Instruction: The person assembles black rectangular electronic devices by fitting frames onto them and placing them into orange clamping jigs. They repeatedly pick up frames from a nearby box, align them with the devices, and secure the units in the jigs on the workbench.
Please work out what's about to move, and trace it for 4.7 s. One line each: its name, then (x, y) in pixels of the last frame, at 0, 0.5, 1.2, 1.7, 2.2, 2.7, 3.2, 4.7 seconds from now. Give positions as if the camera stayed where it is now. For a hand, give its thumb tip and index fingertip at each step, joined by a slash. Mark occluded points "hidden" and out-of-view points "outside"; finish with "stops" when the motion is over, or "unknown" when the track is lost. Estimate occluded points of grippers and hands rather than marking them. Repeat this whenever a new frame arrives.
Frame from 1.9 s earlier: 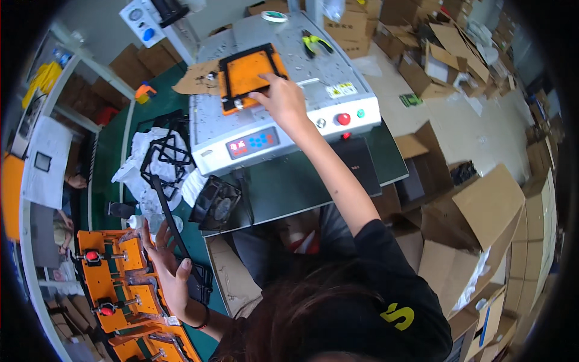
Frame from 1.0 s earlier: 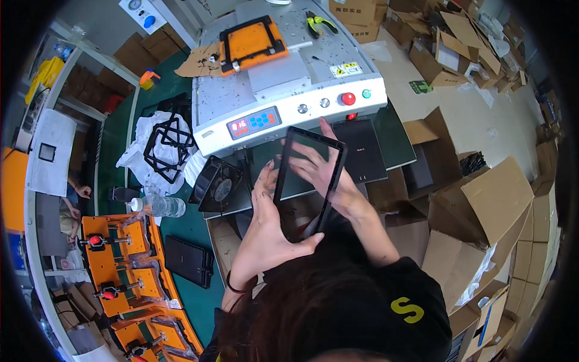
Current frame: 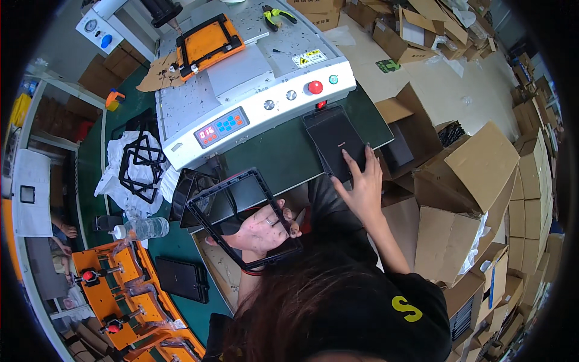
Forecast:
black rectangular plastic frame: (244, 220) (256, 180) (256, 175) (260, 178) (263, 241) (244, 305) (225, 349) outside
black back panel with logo: (339, 143) (298, 174) (252, 177) (258, 180) (259, 247) (241, 317) (223, 358) outside
left hand: (242, 213)/(278, 199) (225, 212)/(269, 159) (221, 219)/(258, 141) (229, 215)/(274, 142) (222, 289)/(248, 216) (238, 354)/(219, 302) outside/(209, 353) outside
right hand: (335, 178)/(348, 150) (315, 220)/(318, 174) (274, 227)/(271, 184) (278, 226)/(268, 190) (266, 223)/(251, 205) (224, 300)/(195, 279) (251, 354)/(244, 357) outside

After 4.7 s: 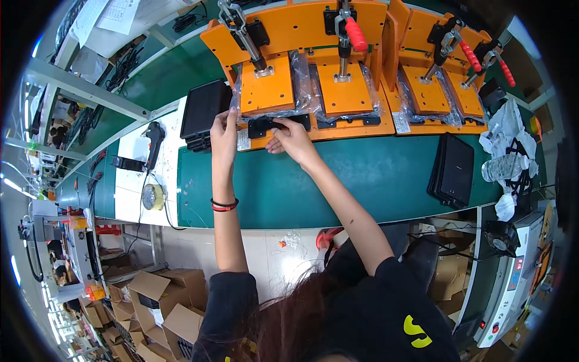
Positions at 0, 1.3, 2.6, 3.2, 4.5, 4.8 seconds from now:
black rectangular plastic frame: (279, 122) (283, 135) (359, 180) (359, 180) (473, 222) (476, 206)
black back panel with logo: (279, 122) (283, 135) (359, 180) (359, 180) (473, 222) (476, 206)
left hand: (231, 109)/(235, 112) (230, 74)/(256, 71) (193, 220)/(195, 199) (281, 174)/(282, 161) (467, 231)/(487, 188) (476, 213)/(475, 142)
right hand: (270, 129)/(270, 121) (282, 149)/(275, 154) outside (219, 104)/(197, 70) (426, 263)/(494, 255) (438, 232)/(496, 221)

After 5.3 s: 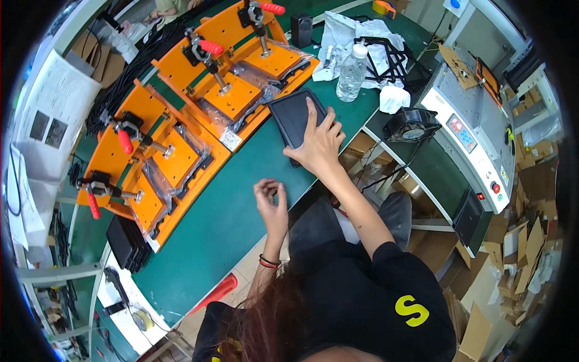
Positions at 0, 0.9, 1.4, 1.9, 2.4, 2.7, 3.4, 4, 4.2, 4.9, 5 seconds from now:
black rectangular plastic frame: (300, 122) (318, 127) stops
black rectangular plastic frame: hidden hidden hidden hidden (509, 309) (449, 213) (446, 188) (438, 184) (437, 187) stops
black back panel with logo: (300, 122) (318, 127) stops
left hand: (279, 183)/(271, 179) (378, 217)/(385, 206) (380, 193)/(385, 188) (402, 213)/(408, 209) (476, 243)/(472, 252) (451, 173)/(468, 200) (453, 171)/(458, 164) (448, 166)/(452, 161) (449, 171)/(455, 165) (444, 171)/(450, 166) (443, 171)/(450, 167)
right hand: (291, 151)/(313, 99) (468, 319)/(480, 324) (420, 325)/(423, 321) (430, 340)/(434, 338) (484, 328)/(490, 323) (433, 258)/(436, 246) (422, 223)/(430, 210) (405, 209)/(419, 201) (400, 210)/(417, 200) (392, 210)/(412, 200) (392, 210)/(412, 200)

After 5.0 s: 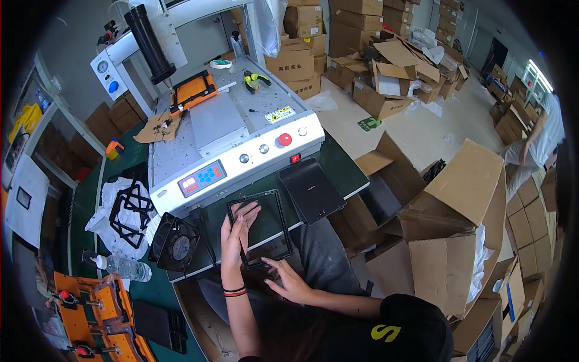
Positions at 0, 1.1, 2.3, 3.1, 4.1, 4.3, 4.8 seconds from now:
black rectangular plastic frame: (193, 91) (193, 91) (193, 91) (193, 104) (133, 273) (144, 280) (186, 269)
black rectangular plastic frame: (260, 228) (257, 229) (252, 233) (283, 216) (197, 117) (198, 117) (193, 108)
left hand: (240, 216)/(243, 199) (236, 216)/(237, 200) (237, 217)/(238, 203) (196, 115)/(152, 119) (145, 299)/(105, 292) (153, 301)/(112, 294) (196, 298)/(142, 269)
right hand: (267, 281)/(264, 258) (264, 282)/(257, 254) (267, 279)/(256, 256) (290, 262)/(283, 254) (193, 127)/(193, 132) (197, 123)/(197, 126) (308, 151)/(308, 128)

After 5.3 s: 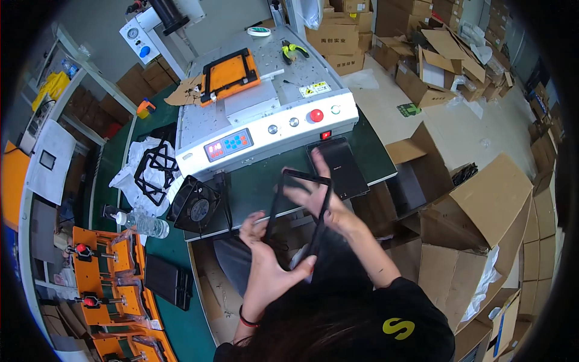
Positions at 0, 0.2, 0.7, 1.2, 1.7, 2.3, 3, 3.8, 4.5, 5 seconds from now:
black rectangular plastic frame: (299, 222) (310, 238) (293, 275) (249, 244) (255, 238) (255, 238) (257, 242) (192, 279) (145, 256) (135, 257)
black back panel with logo: (340, 168) (340, 168) (340, 168) (342, 169) (254, 238) (254, 238) (256, 242) (193, 279) (148, 254) (138, 255)
red-handled toggle clamp: (81, 251) (81, 251) (81, 251) (81, 251) (81, 251) (81, 251) (81, 251) (81, 251) (74, 251) (73, 232)
left hand: (311, 257)/(257, 215) (268, 274)/(257, 237) (288, 264)/(329, 247) (243, 274)/(252, 212) (219, 261)/(251, 202) (225, 262)/(252, 203) (227, 267)/(258, 210) (174, 308)/(182, 251) (73, 221)/(63, 217) (48, 230)/(46, 233)
right hand: (335, 206)/(320, 148) (358, 207)/(293, 171) (326, 219)/(311, 195) (341, 199)/(355, 166) (275, 280)/(269, 238) (273, 278)/(267, 238) (275, 279)/(261, 258) (242, 292)/(223, 279) (162, 259)/(157, 254) (147, 262)/(143, 259)

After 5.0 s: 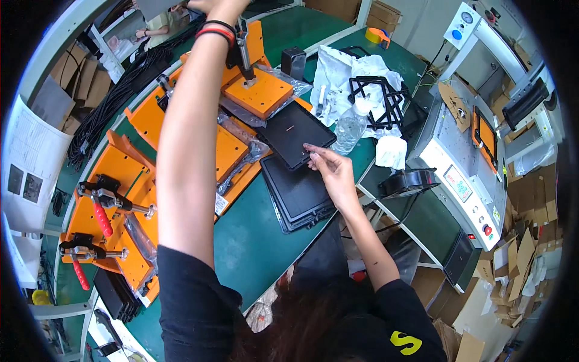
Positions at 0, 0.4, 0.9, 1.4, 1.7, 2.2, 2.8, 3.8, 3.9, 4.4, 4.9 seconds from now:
black rectangular plastic frame: (295, 135) (319, 184) (352, 228) (363, 225) (364, 223) (370, 221) (377, 222) (310, 156) (297, 145) (266, 115) (263, 109)
black back panel with logo: (295, 135) (319, 184) (352, 228) (363, 225) (364, 223) (370, 221) (377, 222) (310, 156) (297, 145) (266, 115) (263, 109)
black framed tablet shell: hidden (268, 116) (271, 108) (270, 109) (269, 108) (271, 107) (272, 105) (285, 188) (290, 190) (292, 183) (294, 183)
left hand: outside (262, 141)/(261, 137) (267, 126)/(266, 125) (267, 125)/(266, 122) (265, 125)/(265, 123) (276, 118)/(281, 106) (276, 118)/(275, 109) (302, 222)/(308, 205) (306, 221)/(313, 204) (314, 228)/(328, 208) (297, 223)/(291, 198)
right hand: (303, 154)/(297, 146) (346, 216)/(339, 201) (373, 264)/(369, 254) (384, 259)/(379, 249) (385, 257)/(380, 249) (390, 256)/(385, 248) (395, 256)/(392, 248) (332, 179)/(323, 172) (314, 161)/(307, 156) (278, 120)/(272, 117) (273, 118)/(268, 117)

